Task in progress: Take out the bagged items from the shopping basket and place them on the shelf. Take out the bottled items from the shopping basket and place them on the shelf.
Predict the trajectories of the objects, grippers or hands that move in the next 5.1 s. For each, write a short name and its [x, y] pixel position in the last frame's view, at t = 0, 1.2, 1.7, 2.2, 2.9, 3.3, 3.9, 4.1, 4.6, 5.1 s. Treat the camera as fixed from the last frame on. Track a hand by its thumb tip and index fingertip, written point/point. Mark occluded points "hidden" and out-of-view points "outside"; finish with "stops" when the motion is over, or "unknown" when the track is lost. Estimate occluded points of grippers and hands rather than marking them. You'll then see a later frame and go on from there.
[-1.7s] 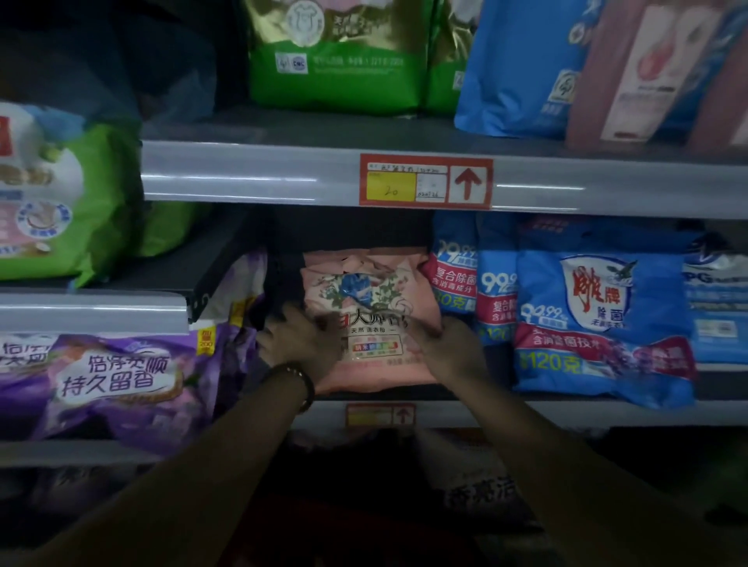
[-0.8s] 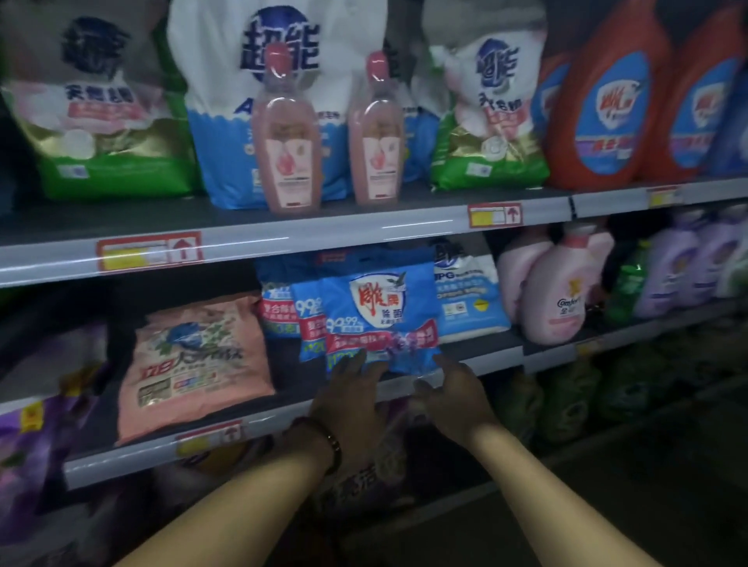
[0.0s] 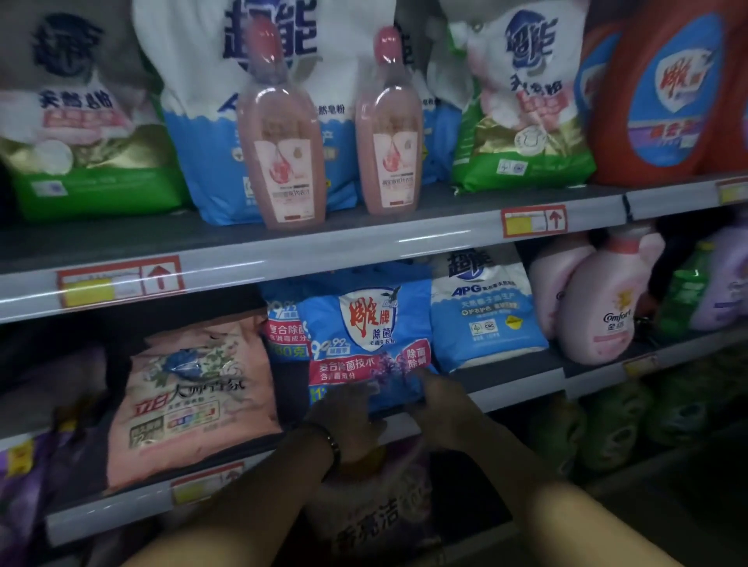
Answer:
pink liquid bottle: [280, 140] [276, 137] [241, 120] outside outside outside outside stops
left hand: [391, 422]/[378, 384] [249, 128]/[230, 105] [192, 125]/[177, 67] outside outside outside outside [51, 165]/[24, 116] [314, 195]/[300, 163] [298, 198]/[291, 159]
right hand: [408, 404]/[405, 381] [288, 134]/[308, 121] [237, 119]/[255, 97] outside outside outside outside [213, 102]/[244, 60] [365, 156]/[432, 119] [343, 158]/[408, 140]

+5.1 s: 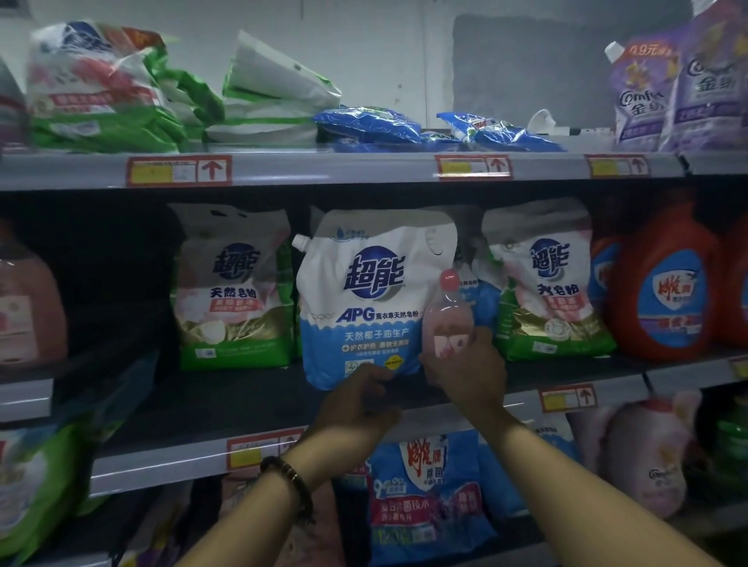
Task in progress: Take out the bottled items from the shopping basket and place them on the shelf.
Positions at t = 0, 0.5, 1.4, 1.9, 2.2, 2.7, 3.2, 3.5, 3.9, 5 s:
pink liquid bottle: [449, 327] [316, 306] outside outside outside outside outside outside stops
white and blue spouted detergent pouch: [374, 297] [374, 297] [374, 297] [374, 297] [374, 297] [374, 297] [374, 297] [374, 297] [374, 297] [455, 286]
left hand: [398, 406]/[393, 374] [309, 338]/[289, 307] outside outside outside outside outside outside [237, 371]/[222, 358] [423, 328]/[410, 318]
right hand: [420, 356]/[465, 340] [293, 357]/[343, 320] outside outside outside outside outside outside [302, 342]/[306, 326] [434, 352]/[467, 299]

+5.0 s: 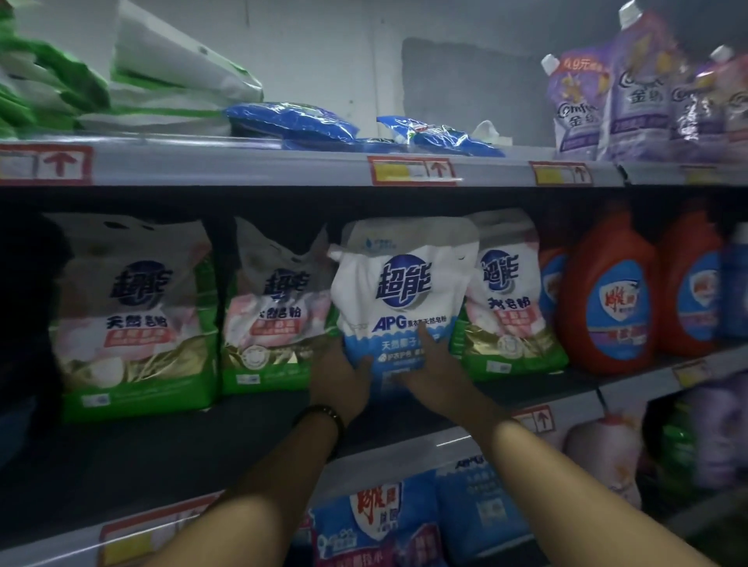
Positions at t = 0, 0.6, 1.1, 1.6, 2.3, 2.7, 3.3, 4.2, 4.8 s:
white and green soap powder bag: [507, 295] [507, 295] [501, 292] [529, 301] [442, 327] [243, 305] [209, 332] stops
white and blue spouted detergent pouch: [482, 505] [482, 505] [482, 505] [482, 505] [482, 505] [482, 505] [482, 505] [482, 505] [506, 486]
left hand: [369, 354]/[355, 342] [381, 353]/[343, 338] [472, 372]/[461, 357] [491, 377]/[458, 346] [483, 450]/[425, 369] [205, 404]/[185, 342] [224, 478]/[220, 447] [500, 564]/[471, 526] [497, 505]/[482, 500]
right hand: [382, 381]/[418, 318] [475, 337]/[481, 322] [482, 322]/[533, 302] [544, 311]/[546, 322] [479, 342]/[484, 368] [202, 312]/[230, 313] [269, 465]/[285, 436] [525, 508]/[545, 501] [493, 480]/[517, 488]

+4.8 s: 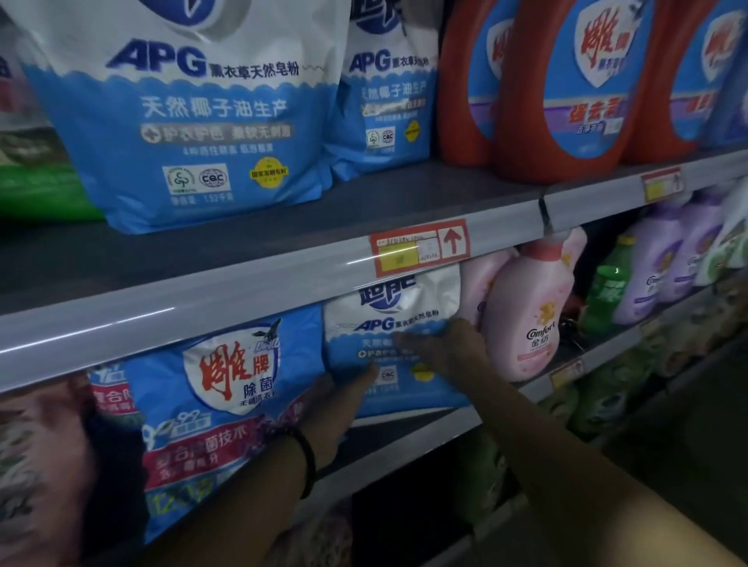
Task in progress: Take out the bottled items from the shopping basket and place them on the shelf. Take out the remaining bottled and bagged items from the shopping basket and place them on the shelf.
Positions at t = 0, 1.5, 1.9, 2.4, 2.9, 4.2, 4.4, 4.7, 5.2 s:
white and blue spouted detergent pouch: [395, 341] outside outside outside hidden hidden hidden hidden hidden
left hand: [386, 365]/[374, 359] outside [342, 91]/[302, 72] [312, 123]/[284, 70] outside outside unknown
right hand: [388, 336]/[422, 342] outside [377, 93]/[430, 62] [357, 120]/[387, 108] outside outside unknown

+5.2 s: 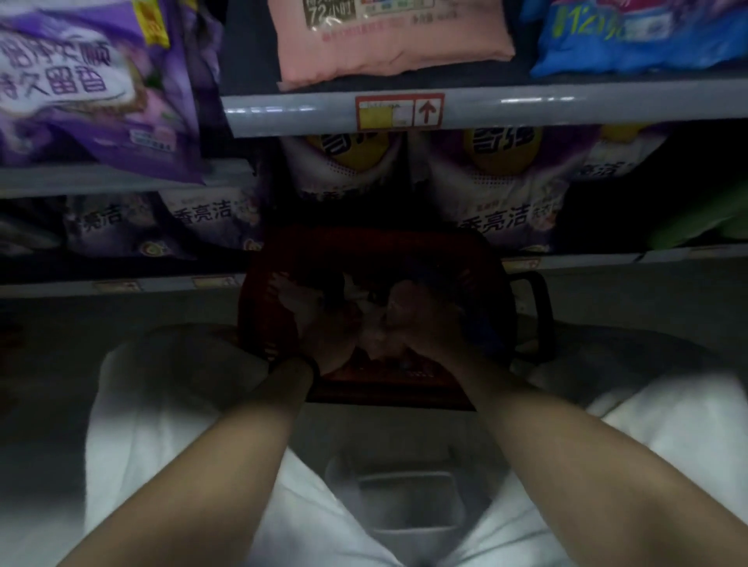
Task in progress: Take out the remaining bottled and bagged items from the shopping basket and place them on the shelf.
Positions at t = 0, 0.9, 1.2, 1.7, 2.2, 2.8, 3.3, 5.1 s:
pink liquid bottle: [392, 318] [320, 283] [214, 196] outside hidden hidden hidden hidden
left hand: [360, 322]/[356, 322] [327, 303]/[331, 285] [109, 266]/[188, 220] unknown
right hand: [383, 326]/[396, 299] [327, 386]/[333, 315] [215, 364]/[231, 224] unknown

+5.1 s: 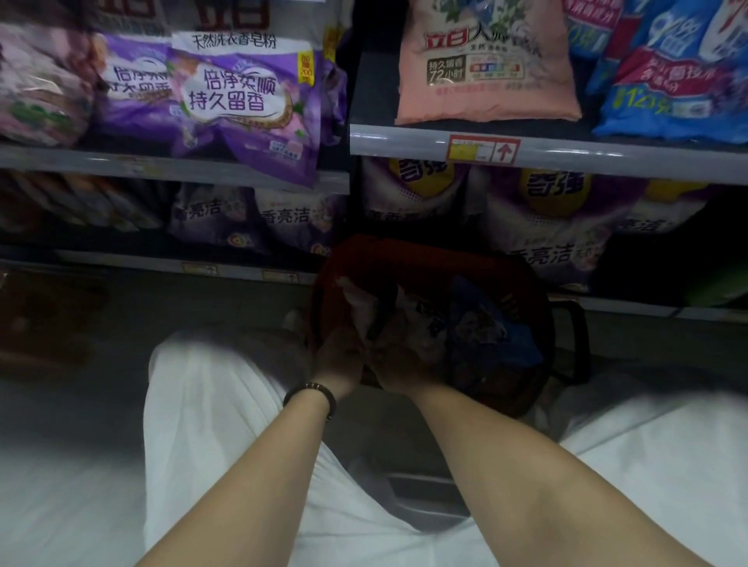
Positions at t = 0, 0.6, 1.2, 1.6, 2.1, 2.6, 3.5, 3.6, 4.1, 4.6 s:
pink liquid bottle: hidden [396, 320] [310, 151] hidden hidden hidden hidden hidden hidden hidden
left hand: [356, 347]/[358, 355] [417, 352]/[379, 303] [336, 177]/[300, 131] unknown
right hand: [372, 357]/[378, 353] [395, 282]/[399, 292] [337, 120]/[344, 69] outside unknown

